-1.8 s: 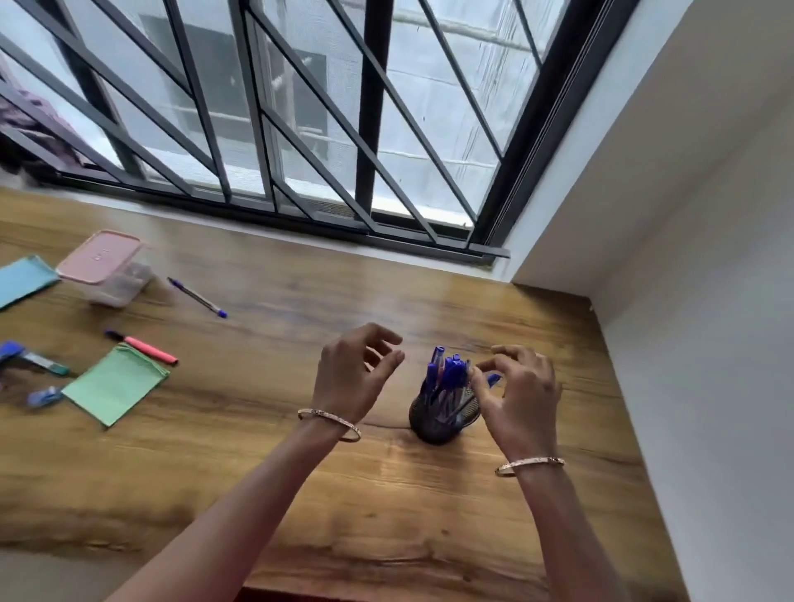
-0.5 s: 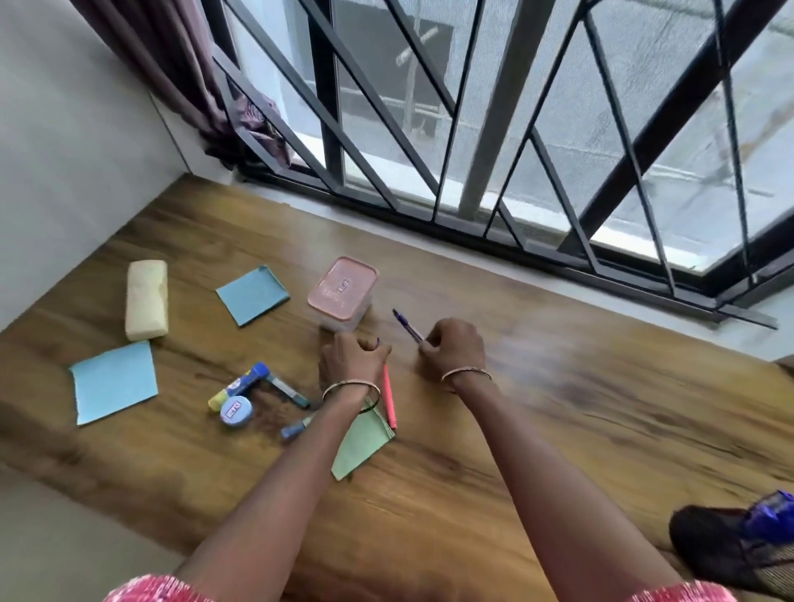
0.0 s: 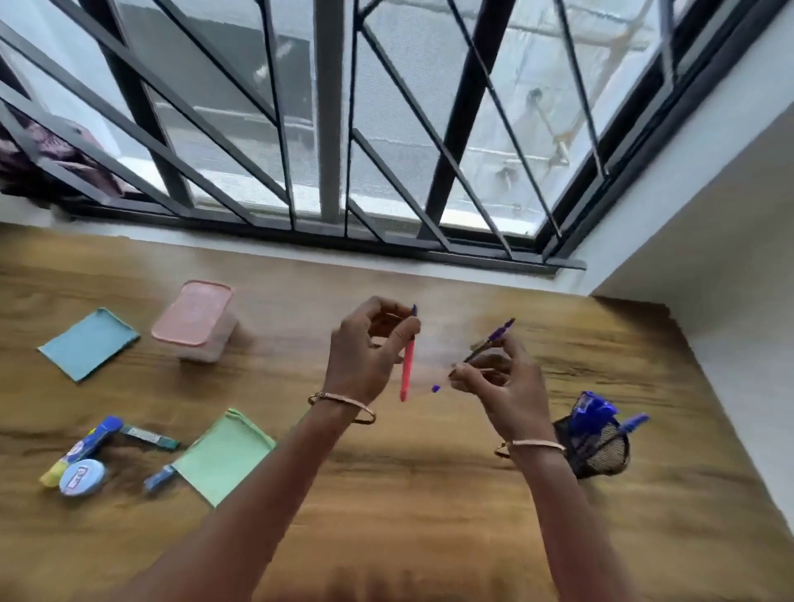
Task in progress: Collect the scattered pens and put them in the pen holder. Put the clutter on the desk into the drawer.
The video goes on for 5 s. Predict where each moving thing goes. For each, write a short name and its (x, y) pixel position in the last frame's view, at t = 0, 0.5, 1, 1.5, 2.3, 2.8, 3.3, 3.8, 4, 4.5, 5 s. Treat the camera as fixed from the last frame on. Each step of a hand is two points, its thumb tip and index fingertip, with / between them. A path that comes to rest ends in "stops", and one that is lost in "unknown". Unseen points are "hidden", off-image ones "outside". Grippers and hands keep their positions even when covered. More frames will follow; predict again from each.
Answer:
red pen: (408, 356) (672, 442) (728, 482) (728, 482) (728, 482) hidden hidden hidden hidden hidden hidden
blue-capped ballpoint pen: (475, 354) (680, 445) (714, 464) (714, 464) (714, 464) hidden hidden hidden hidden hidden hidden
black mesh pen holder: (591, 447) (591, 447) (591, 447) (610, 455) (646, 446) stops
green note pad: (223, 456) (223, 456) (223, 456) (223, 456) (223, 456) (223, 456) (223, 456) (243, 452) (276, 434) stops
left hand: (413, 320)/(404, 315) (632, 404)/(626, 394) (597, 444)/(571, 409) (620, 485)/(600, 431) (555, 491)/(554, 479) (299, 498)/(301, 496) (77, 495)/(80, 488) (109, 458)/(85, 440) (111, 446)/(88, 431) (62, 501)/(52, 490) outside
right hand: (452, 368)/(470, 353) (649, 435)/(659, 440) (668, 441)/(672, 442) (637, 488)/(641, 447) (604, 520)/(601, 513) (352, 512)/(350, 511) (239, 488)/(237, 484) (268, 433)/(267, 421) (295, 413)/(283, 405) (192, 540)/(181, 532) outside

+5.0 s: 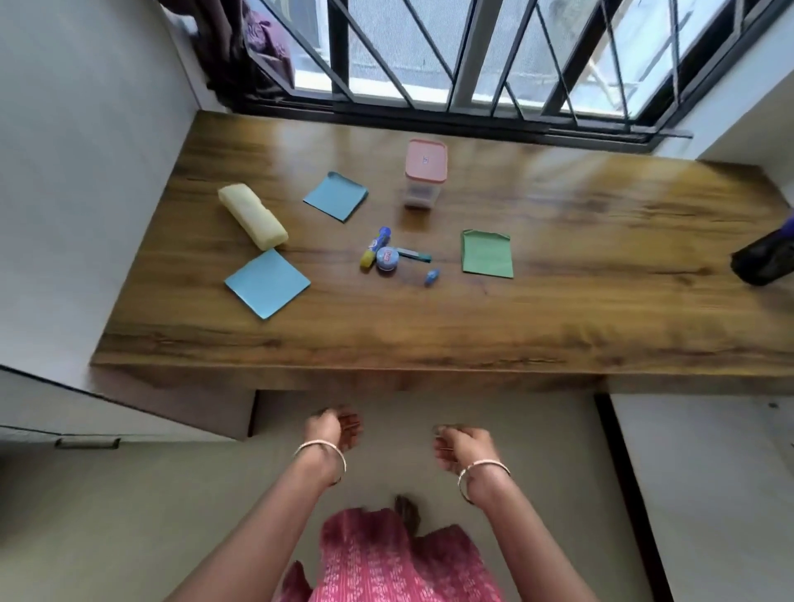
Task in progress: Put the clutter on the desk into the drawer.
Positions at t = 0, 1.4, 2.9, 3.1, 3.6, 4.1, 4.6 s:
wooden desk drawer: (416, 380) (361, 453) (356, 464) stops
blue and yellow glue stick: (376, 248) (376, 248) (378, 246) (376, 244) (372, 260) (437, 430) (477, 388)
slim teal pencil lead case: (414, 256) (414, 256) (414, 256) (410, 256) (434, 243) (476, 419) (492, 392)
left hand: (339, 410)/(355, 412) (290, 520)/(312, 526) (372, 263)/(363, 245) (371, 257)/(364, 246) (375, 273)/(367, 275) (439, 432)/(428, 428) (480, 395)/(469, 389)
right hand: (437, 432)/(436, 435) (463, 513)/(445, 516) (429, 258)/(427, 253) (416, 254)/(416, 253) (440, 256)/(447, 255) (478, 437)/(484, 428) (492, 408)/(497, 405)

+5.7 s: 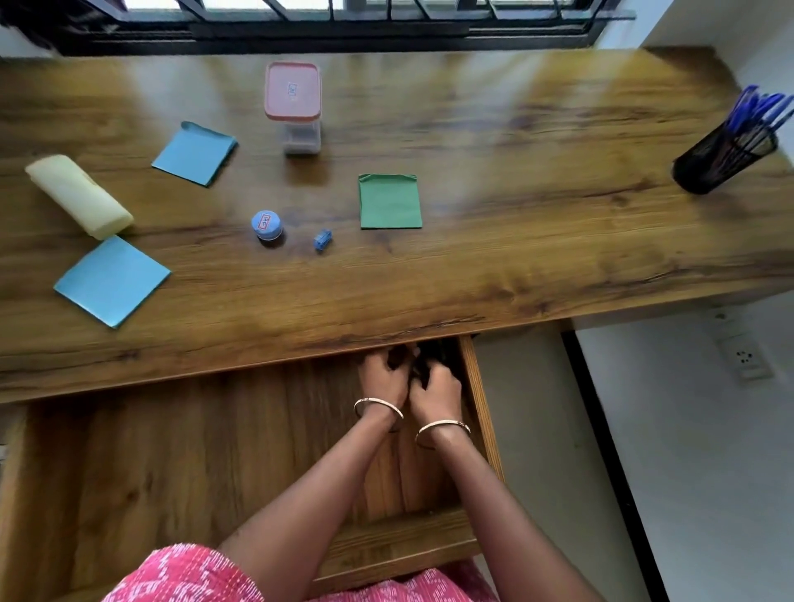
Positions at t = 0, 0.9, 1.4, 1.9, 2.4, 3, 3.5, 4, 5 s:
green note pad: (390, 201) (390, 201) (383, 199) (388, 215) (422, 274) (384, 380) (380, 351) stops
small round blue tin: (267, 225) (267, 225) (267, 225) (267, 237) (283, 327) (306, 408) (315, 400) (400, 382) (425, 372)
left hand: (420, 350)/(414, 354) (414, 392)/(411, 386) (276, 236)/(244, 203) (285, 248)/(264, 229) (306, 335)/(281, 318) (330, 413)/(305, 400) (337, 408)/(317, 389) (409, 394)/(401, 367) (237, 321)/(227, 312)
right hand: (417, 377)/(414, 367) (436, 332)/(429, 325) (390, 196)/(402, 172) (384, 212)/(410, 191) (445, 290)/(453, 279) (401, 399)/(410, 390) (408, 369)/(416, 358) (430, 443)/(419, 435) (365, 289)/(354, 275)

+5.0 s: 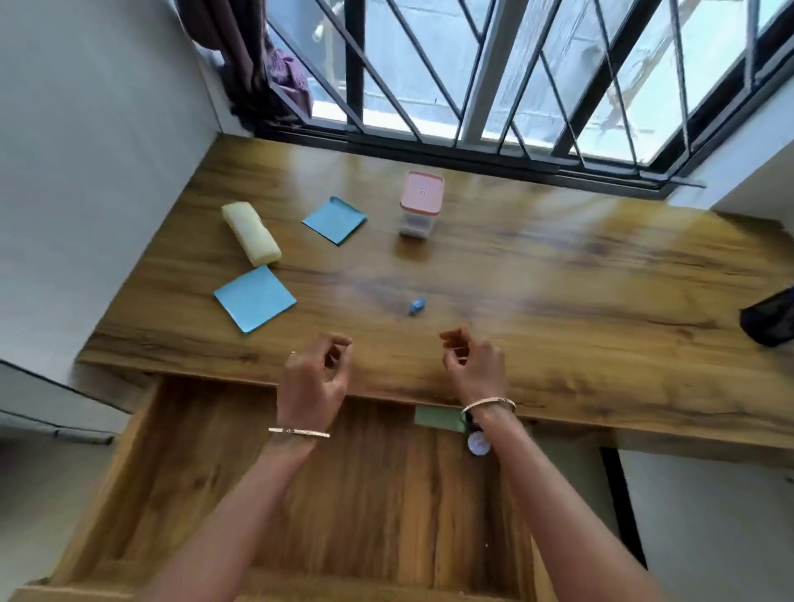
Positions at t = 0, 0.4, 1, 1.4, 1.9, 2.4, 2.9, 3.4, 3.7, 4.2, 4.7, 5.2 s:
small blue sharpener: (417, 305) (413, 303) (442, 404) (452, 447) (458, 448) hidden hidden hidden (460, 447) stops
blue note pad: (254, 298) (256, 294) (261, 321) (272, 345) (353, 441) (418, 433) (442, 414) (433, 415) stops
blue note pad with curled corner: (335, 220) (335, 220) (335, 220) (335, 220) (335, 220) (335, 220) (335, 220) (335, 220) (335, 220) (335, 220) (336, 234) (367, 297)
left hand: (346, 350)/(341, 341) (282, 319)/(220, 268) (283, 343)/(226, 306) (283, 359)/(239, 332) (350, 449)/(338, 428) (410, 448)/(405, 447) (419, 412)/(413, 403) (412, 433)/(401, 439) (369, 330)/(364, 339) (330, 252)/(323, 234) (321, 258)/(323, 241) (344, 320)/(337, 310)
right hand: (446, 351)/(438, 337) (418, 308)/(403, 300) (432, 422)/(453, 416) (447, 450)/(453, 448) (470, 457)/(462, 457) (432, 447)/(434, 449) (461, 434)/(472, 422) (463, 440)/(459, 434) (425, 331)/(421, 327) (354, 238)/(362, 218) (346, 235)/(365, 225) (372, 316)/(380, 312)

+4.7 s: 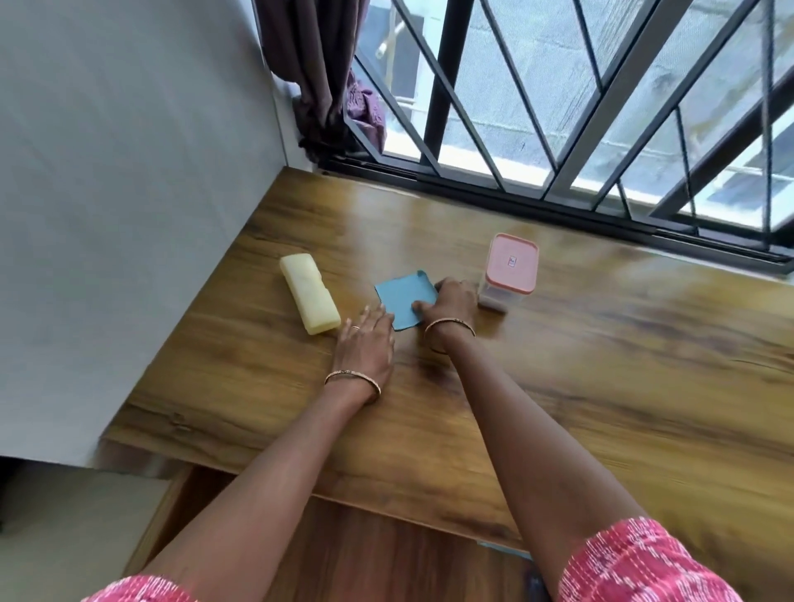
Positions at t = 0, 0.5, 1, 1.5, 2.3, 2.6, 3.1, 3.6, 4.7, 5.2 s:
blue note pad with curled corner: (406, 299) (448, 404) outside (506, 547) (519, 560) stops
clear container with pink lid: (509, 272) (509, 272) (509, 272) (509, 272) (509, 272) (509, 272) (509, 272) (500, 360) (519, 593) outside
left hand: (389, 331)/(391, 309) (418, 433)/(409, 415) outside (481, 548)/(456, 530) (517, 564)/(499, 579) (485, 351)/(481, 353) (507, 314)/(486, 280) (505, 403)/(461, 350) outside/(476, 557) outside
right hand: (418, 301)/(439, 289) (451, 426)/(462, 424) outside (537, 583)/(540, 564) (574, 484)/(569, 480) (548, 372)/(542, 363) (516, 296)/(504, 288) (511, 405)/(503, 387) outside outside

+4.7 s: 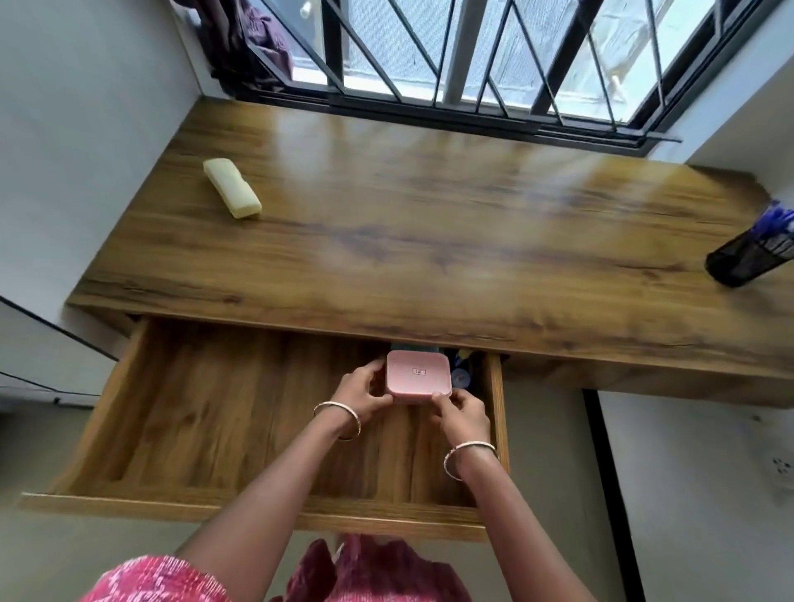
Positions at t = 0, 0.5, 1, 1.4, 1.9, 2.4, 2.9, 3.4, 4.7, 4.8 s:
wooden desk drawer: (292, 422) (292, 422) (292, 422) (292, 422) (292, 422) (292, 422) (292, 422) (292, 422) (292, 422) (319, 409)
cream oblong case: (232, 187) (232, 187) (232, 187) (232, 187) (233, 190) (283, 271) (375, 429) (411, 418) (417, 435) (417, 435)
left hand: (393, 402)/(389, 364) (372, 373)/(371, 375) (228, 239)/(236, 236) (207, 194)/(221, 205) (204, 195)/(225, 203) (236, 247)/(236, 239) (341, 418)/(337, 409) (388, 429)/(373, 422) (270, 547)/(273, 538) (261, 544)/(263, 534)
right hand: (434, 391)/(438, 389) (439, 379)/(436, 375) (293, 257)/(291, 257) (241, 217)/(265, 203) (238, 212)/(256, 199) (298, 308)/(315, 275) (399, 471)/(407, 421) (442, 423)/(456, 407) (368, 550)/(365, 559) (361, 543)/(358, 546)

